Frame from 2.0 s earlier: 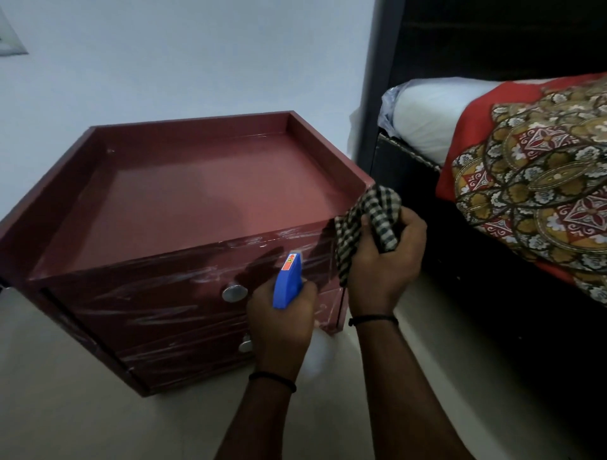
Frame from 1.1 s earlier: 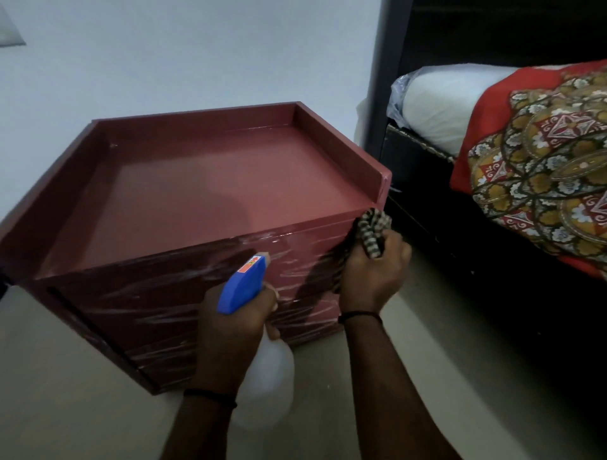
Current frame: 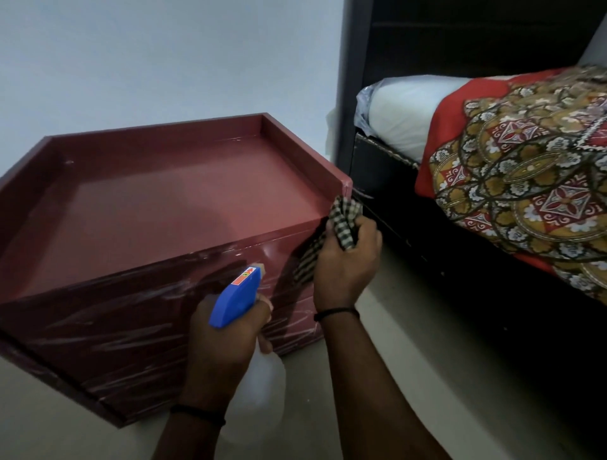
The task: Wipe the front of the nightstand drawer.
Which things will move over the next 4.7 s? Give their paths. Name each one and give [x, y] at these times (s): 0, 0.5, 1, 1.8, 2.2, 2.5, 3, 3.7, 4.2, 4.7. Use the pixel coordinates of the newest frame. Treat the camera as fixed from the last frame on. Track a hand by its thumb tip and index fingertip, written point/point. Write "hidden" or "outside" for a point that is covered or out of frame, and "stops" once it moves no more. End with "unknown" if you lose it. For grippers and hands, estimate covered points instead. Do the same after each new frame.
spray bottle with blue nozzle: [236, 299] [257, 288] [246, 304] [138, 317] [132, 316] [116, 318] [66, 332] outside outside outside
checkered cleaning cloth: [337, 228] [345, 220] [335, 243] [234, 268] [214, 271] [185, 278] [171, 281] [141, 290] [19, 340] [65, 305]
left hand: [266, 303]/[267, 306] [288, 289]/[295, 288] [281, 302]/[283, 300] [178, 321]/[186, 320] [177, 317]/[182, 312] [165, 319]/[168, 309] [119, 329]/[123, 299] [50, 356]/[60, 352] [2, 386]/[20, 386] outside
right hand: [332, 222]/[345, 219] [346, 218]/[355, 204] [335, 244]/[342, 236] [236, 282]/[241, 268] [219, 286]/[226, 261] [191, 289]/[200, 262] [170, 294]/[181, 281] [131, 300]/[135, 292] [17, 332]/[44, 327] [45, 304]/[47, 284]

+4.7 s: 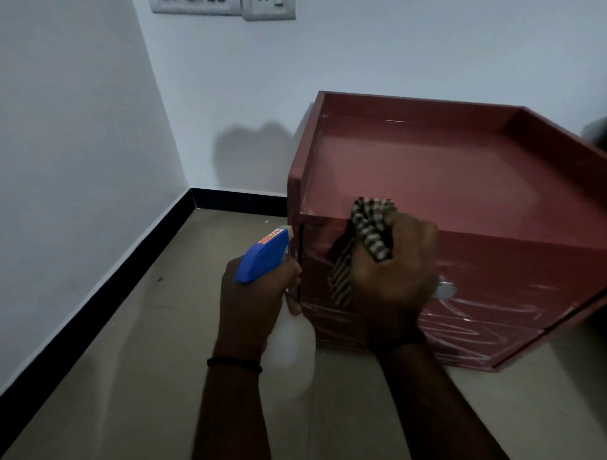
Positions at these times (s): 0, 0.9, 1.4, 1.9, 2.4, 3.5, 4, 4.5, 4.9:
spray bottle with blue nozzle: [263, 258] [261, 251] [253, 253] [262, 247] [260, 242] [247, 263] [253, 263] [278, 263] [329, 269]
checkered cleaning cloth: [365, 237] [337, 246] [314, 266] [321, 262] [323, 263] [294, 270] [300, 262] [347, 276] [402, 273]
left hand: [297, 264]/[293, 265] [295, 255]/[290, 261] [290, 256]/[291, 260] [293, 249]/[288, 260] [286, 242]/[285, 261] [268, 257]/[269, 265] [275, 257]/[277, 266] [309, 264]/[304, 271] [357, 277]/[350, 284]
right hand: [351, 230]/[359, 215] [326, 208]/[298, 193] [317, 260]/[311, 239] [335, 242]/[337, 221] [331, 258]/[336, 231] [288, 259]/[283, 247] [308, 243]/[305, 229] [370, 275]/[365, 246] [420, 273]/[437, 251]

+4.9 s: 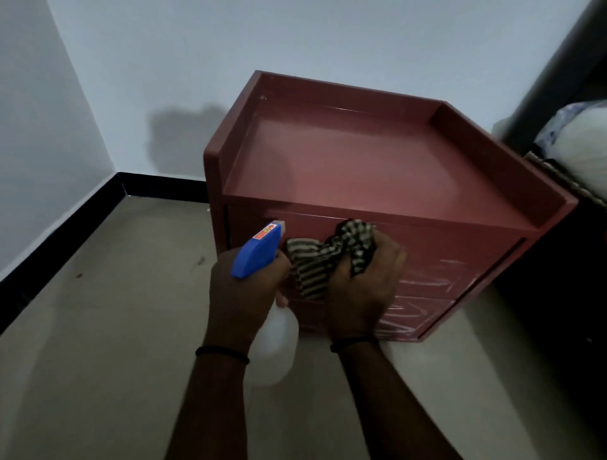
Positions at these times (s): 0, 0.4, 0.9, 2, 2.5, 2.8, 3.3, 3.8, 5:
spray bottle with blue nozzle: [257, 252] [272, 251] [345, 269] [336, 267] [325, 264] [350, 270] [367, 276] [390, 286] [390, 296]
checkered cleaning cloth: [332, 254] [341, 256] [422, 283] [405, 254] [490, 278] [423, 271] [427, 276] [500, 276] [449, 313]
left hand: [283, 258]/[280, 266] [306, 257]/[307, 248] [376, 285]/[357, 290] [362, 278]/[347, 286] [353, 277]/[343, 278] [379, 283]/[370, 285] [395, 293]/[387, 292] [423, 304]/[409, 306] [419, 313]/[398, 309]
right hand: [348, 254]/[363, 232] [364, 258]/[372, 239] [439, 276]/[448, 271] [410, 265]/[414, 238] [486, 287]/[503, 276] [427, 287]/[443, 271] [449, 289]/[461, 268] [503, 284]/[525, 267] [463, 312]/[469, 312]

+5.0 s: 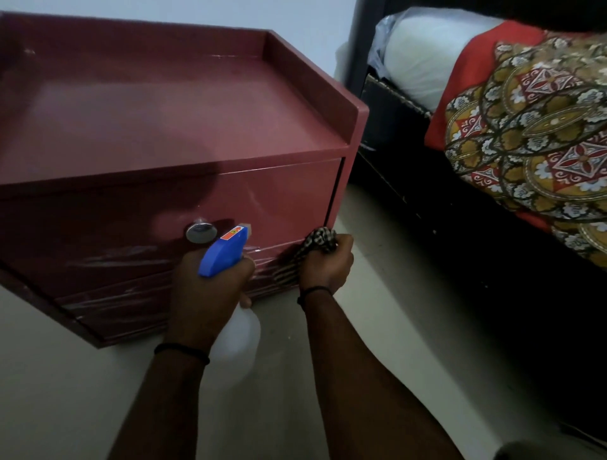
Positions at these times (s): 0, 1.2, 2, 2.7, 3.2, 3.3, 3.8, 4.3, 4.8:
spray bottle with blue nozzle: [224, 253] [207, 291] [143, 288] [151, 287] [119, 283] [117, 282] [124, 265] [138, 263] [147, 269]
checkered cleaning cloth: [312, 248] [288, 237] [199, 267] [263, 256] [211, 261] [206, 264] [188, 256] [216, 264] [213, 253]
left hand: [252, 262]/[243, 263] [225, 283]/[222, 307] [173, 283]/[170, 296] [173, 288]/[169, 301] [142, 280]/[140, 301] [143, 277]/[143, 297] [151, 263]/[152, 277] [165, 263]/[159, 277] [173, 268]/[168, 282]
right hand: [323, 243]/[328, 241] [297, 241]/[308, 223] [210, 265]/[214, 255] [275, 256]/[281, 249] [229, 256]/[241, 248] [216, 261]/[224, 253] [196, 261]/[202, 242] [225, 259]/[229, 243] [227, 256]/[233, 239]

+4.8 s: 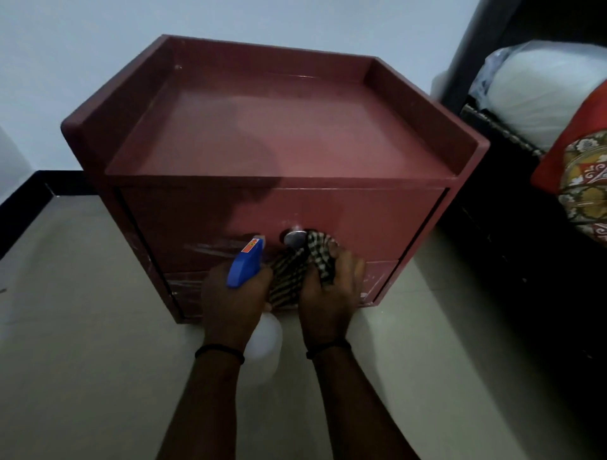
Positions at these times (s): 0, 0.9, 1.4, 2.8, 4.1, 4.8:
spray bottle with blue nozzle: [246, 264] [227, 257] [215, 254] [225, 283] [149, 284] [129, 305]
checkered cleaning cloth: [303, 260] [317, 216] [287, 255] [277, 272] [231, 255] [142, 254]
left hand: [267, 267]/[261, 279] [259, 249]/[250, 266] [238, 256]/[233, 268] [243, 278]/[237, 298] [166, 273]/[164, 289] [148, 291]/[144, 299]
right hand: [316, 266]/[324, 250] [264, 232]/[258, 228] [295, 250]/[314, 245] [283, 276]/[285, 260] [226, 256]/[228, 245] [146, 235]/[145, 226]

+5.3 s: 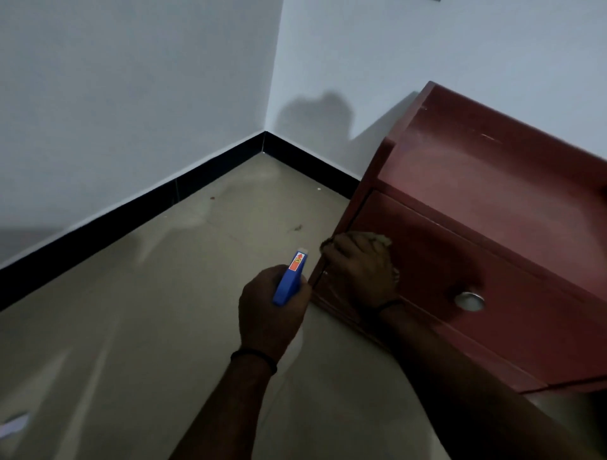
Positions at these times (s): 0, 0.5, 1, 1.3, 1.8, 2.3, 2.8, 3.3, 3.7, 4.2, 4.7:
spray bottle with blue nozzle: [289, 281] [307, 332] [299, 314] [304, 315] [329, 289] [378, 275] [415, 306] [455, 337] [478, 366] [463, 385] [455, 386]
checkered cleaning cloth: [365, 248] [365, 252] [370, 230] [359, 253] [367, 219] [439, 251] outside outside [562, 369] [540, 401] [546, 393]
left hand: [307, 276]/[303, 283] [326, 336]/[318, 324] [320, 316]/[310, 303] [323, 318]/[317, 309] [351, 292]/[344, 282] [400, 280]/[401, 275] unknown
right hand: [337, 258]/[336, 239] [333, 259]/[328, 246] [347, 232]/[341, 218] [326, 267]/[322, 250] [352, 230]/[351, 215] [447, 259]/[458, 233] outside outside [584, 389]/[605, 383] [545, 406]/[579, 417] [562, 408]/[598, 408]

